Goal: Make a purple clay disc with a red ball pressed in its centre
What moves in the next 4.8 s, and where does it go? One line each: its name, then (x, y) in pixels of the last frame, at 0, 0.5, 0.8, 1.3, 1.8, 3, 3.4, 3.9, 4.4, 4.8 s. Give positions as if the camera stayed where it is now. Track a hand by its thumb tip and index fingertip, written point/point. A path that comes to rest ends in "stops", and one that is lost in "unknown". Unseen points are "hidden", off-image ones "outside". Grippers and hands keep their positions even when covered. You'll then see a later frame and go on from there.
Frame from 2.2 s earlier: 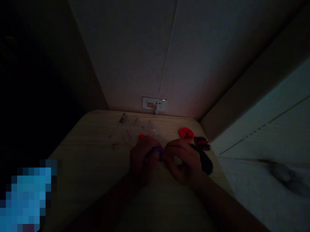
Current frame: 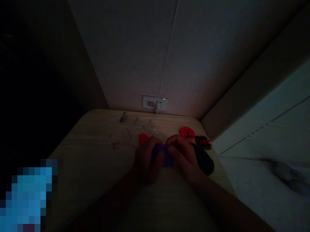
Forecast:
purple clay disc: (162, 155) (160, 149) (159, 148) (157, 150) (157, 145) (159, 142) (160, 143) (160, 145) (163, 143) (166, 148)
left hand: (164, 151)/(164, 150) (162, 144)/(160, 140) (161, 142)/(159, 139) (161, 143)/(160, 139) (161, 138)/(155, 132) (165, 139)/(157, 133) (166, 140)/(158, 133) (167, 145)/(158, 132) (167, 141)/(159, 132) (170, 145)/(167, 138)
right hand: (168, 147)/(168, 150) (170, 145)/(168, 142) (168, 147)/(165, 145) (168, 148)/(165, 146) (167, 146)/(164, 137) (165, 148)/(162, 129) (163, 151)/(160, 130) (161, 155)/(160, 134) (156, 158)/(164, 131) (158, 158)/(163, 136)

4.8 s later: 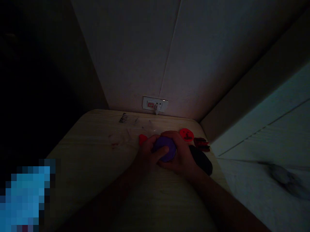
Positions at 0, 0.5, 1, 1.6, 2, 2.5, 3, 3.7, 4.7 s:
left hand: (169, 147)/(166, 139) (169, 149)/(167, 144) (168, 147)/(167, 142) (167, 150)/(167, 145) (169, 146)/(169, 144) (171, 149)/(169, 145) (172, 148)/(171, 147) (167, 140)/(168, 142) (172, 151)/(170, 147)
right hand: (157, 159)/(162, 137) (157, 162)/(161, 135) (158, 161)/(165, 131) (157, 169)/(162, 133) (157, 162)/(163, 135) (157, 163)/(161, 139) (158, 162)/(162, 136) (158, 167)/(164, 132) (157, 168)/(164, 140)

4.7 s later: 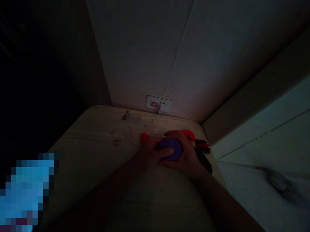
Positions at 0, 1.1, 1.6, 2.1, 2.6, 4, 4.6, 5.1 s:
purple clay disc: (169, 150) (167, 140) (165, 139) (164, 141) (164, 139) (164, 142) stops
left hand: (174, 151)/(171, 146) (170, 138)/(167, 135) (169, 138)/(167, 134) (166, 136)/(167, 135) (169, 137)/(165, 132) (172, 139)/(169, 136) stops
right hand: (159, 167)/(167, 139) (170, 144)/(169, 127) (169, 144)/(167, 128) (167, 147)/(163, 132) (172, 141)/(175, 130) (170, 143)/(163, 134) (169, 145)/(162, 134) (169, 145)/(166, 131)

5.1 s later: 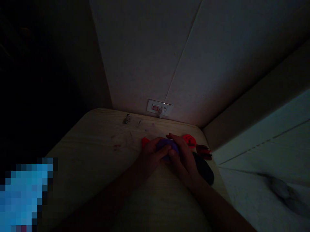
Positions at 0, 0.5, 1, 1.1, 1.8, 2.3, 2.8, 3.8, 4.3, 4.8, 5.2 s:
left hand: (173, 145)/(171, 141) (173, 147)/(172, 143) (175, 149)/(173, 144) (174, 149)/(173, 144) (176, 151)/(174, 146) (174, 150)/(169, 145) (172, 144)/(169, 143) stops

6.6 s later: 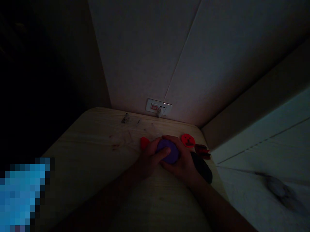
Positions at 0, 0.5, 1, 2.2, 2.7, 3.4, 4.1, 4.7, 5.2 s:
left hand: (171, 147)/(170, 144) (173, 149)/(172, 147) (174, 149)/(172, 148) (173, 148)/(172, 146) (174, 150)/(172, 149) (174, 153)/(171, 151) (177, 156)/(173, 155) (176, 153)/(173, 154) (176, 153)/(173, 153)
right hand: (160, 160)/(164, 138) (159, 164)/(166, 136) (161, 159)/(167, 137) (160, 160)/(164, 139) (159, 165)/(166, 139) (157, 170)/(163, 139) (161, 163)/(163, 140) stops

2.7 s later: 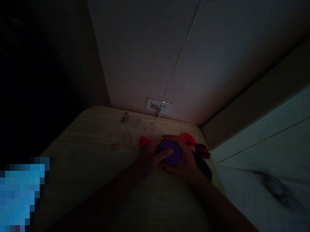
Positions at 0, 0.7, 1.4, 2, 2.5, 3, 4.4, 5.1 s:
left hand: (174, 149)/(172, 148) (174, 152)/(171, 151) (176, 156)/(173, 155) (176, 152)/(173, 153) (176, 152)/(172, 152) (175, 154)/(172, 154) (175, 154)/(173, 151) (175, 152)/(173, 150)

